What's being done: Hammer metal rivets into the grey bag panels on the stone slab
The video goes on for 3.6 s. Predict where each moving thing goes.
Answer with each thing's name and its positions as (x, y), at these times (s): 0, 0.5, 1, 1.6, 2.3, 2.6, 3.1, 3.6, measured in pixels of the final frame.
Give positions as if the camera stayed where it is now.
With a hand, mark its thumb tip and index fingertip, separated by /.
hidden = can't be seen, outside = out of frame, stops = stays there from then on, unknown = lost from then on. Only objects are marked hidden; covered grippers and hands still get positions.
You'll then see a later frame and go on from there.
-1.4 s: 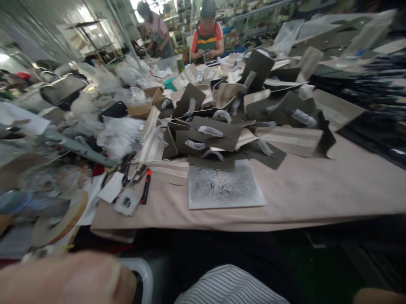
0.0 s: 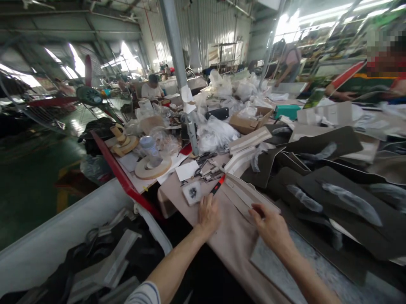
red and black utility knife: (217, 187) (216, 189) (232, 181) (233, 189) stops
small white square tray with dark bits: (192, 193) (196, 193) (209, 205) (208, 207) (212, 208) stops
thin metal pin tool: hidden hidden hidden hidden (213, 169) (218, 202) (218, 207) (221, 206)
left hand: (217, 207)/(219, 202) (203, 201)/(191, 186) (217, 221)/(205, 195) (214, 219)/(205, 197) (219, 228)/(210, 197) (218, 228)/(211, 195) (214, 205)/(215, 209) (212, 210)/(214, 208)
right hand: (252, 210)/(251, 207) (213, 192)/(224, 192) (234, 198)/(237, 193) (224, 178)/(223, 177) (216, 177)/(217, 175) (220, 197)/(224, 200) (221, 203)/(223, 207) (226, 200)/(228, 204)

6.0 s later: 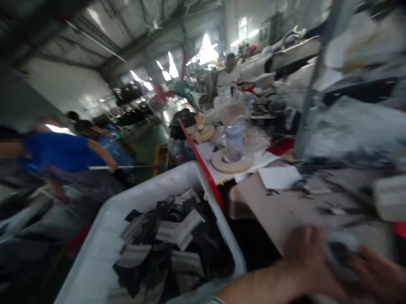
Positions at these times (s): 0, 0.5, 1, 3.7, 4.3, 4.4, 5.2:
small white square tray with dark bits: hidden hidden (337, 251) hidden (345, 245) stops

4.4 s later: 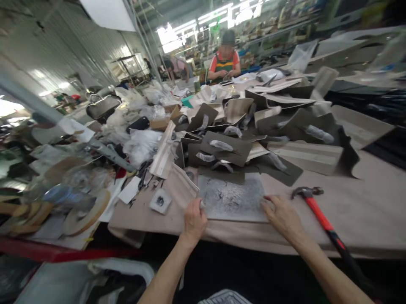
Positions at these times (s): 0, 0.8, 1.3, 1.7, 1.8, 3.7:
cylindrical metal rivet punch: (201, 204) (176, 213) (192, 205) (224, 210) (228, 216) (187, 208)
grey bag panel with wrapped handle: (181, 186) (178, 177) (231, 215) (241, 214) (242, 215) (252, 225)
left hand: (198, 211)/(201, 201) (183, 212)/(181, 210) (199, 203)/(195, 202) (229, 213)/(228, 210) (233, 221)/(234, 218) (194, 206)/(191, 205)
right hand: (264, 201)/(264, 198) (199, 176)/(198, 178) (265, 226)/(251, 218) (265, 225)/(262, 210) (263, 223)/(265, 210) (258, 214)/(259, 208)

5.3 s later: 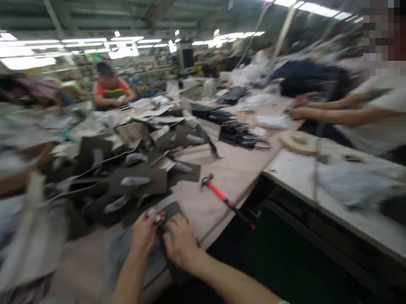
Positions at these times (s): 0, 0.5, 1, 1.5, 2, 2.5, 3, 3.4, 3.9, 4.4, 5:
red-handled claw hammer: (221, 196) (221, 196) (221, 196) (219, 196) (204, 200) (173, 209) (173, 192) (181, 201) (163, 212) (189, 201) (157, 210)
cylindrical metal rivet punch: (157, 217) (150, 218) (154, 216) (156, 216) (162, 217) (164, 218) (164, 216) (164, 217) (163, 217) (162, 216) (136, 213)
grey bag panel with wrapped handle: (174, 232) (175, 247) (176, 247) (178, 249) (178, 249) (178, 249) (178, 249) (178, 249) (178, 249) (178, 249) (173, 252)
left hand: (170, 199)/(175, 203) (154, 216)/(150, 213) (157, 214)/(155, 213) (161, 216)/(158, 213) (166, 218)/(165, 216) (167, 220)/(167, 217) (169, 220)/(169, 218) (168, 219)/(167, 216) (166, 220)/(166, 216) (167, 220)/(164, 208) (141, 210)/(142, 211)
right hand: (163, 242)/(163, 232) (169, 249)/(167, 232) (173, 256)/(170, 232) (221, 204)/(225, 198) unknown

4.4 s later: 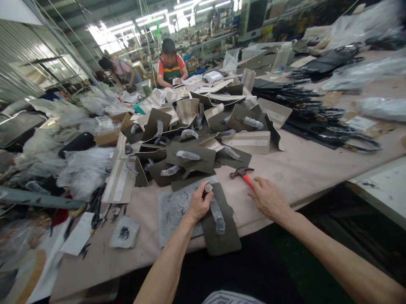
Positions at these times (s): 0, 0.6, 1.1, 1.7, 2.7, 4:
red-handled claw hammer: (250, 183) (233, 181) (233, 181) (233, 181) (233, 181) (222, 181)
cylindrical metal rivet punch: (208, 188) (189, 178) (185, 195) (185, 195) (197, 187) (207, 191)
grey bag panel with wrapped handle: (219, 220) (215, 220) (219, 215) (224, 209) (216, 218) (216, 221)
left hand: (212, 193)/(210, 182) (193, 177)/(192, 178) (190, 193)/(187, 192) (190, 195)/(187, 193) (201, 187)/(200, 185) (209, 193)/(210, 192)
right hand: (249, 193)/(247, 188) (222, 220)/(216, 219) unknown

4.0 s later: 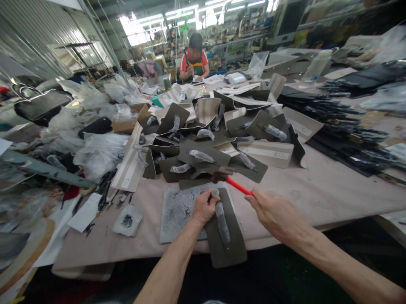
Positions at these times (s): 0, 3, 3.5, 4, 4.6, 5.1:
red-handled claw hammer: (241, 188) (258, 212) stops
cylindrical metal rivet punch: (215, 194) (139, 215) (154, 217) (170, 219) (177, 203) (179, 202)
grey bag panel with wrapped handle: (204, 157) (204, 157) (204, 157) (204, 157) (199, 155) (226, 227)
left hand: (217, 196)/(218, 196) (145, 212)/(140, 208) unknown

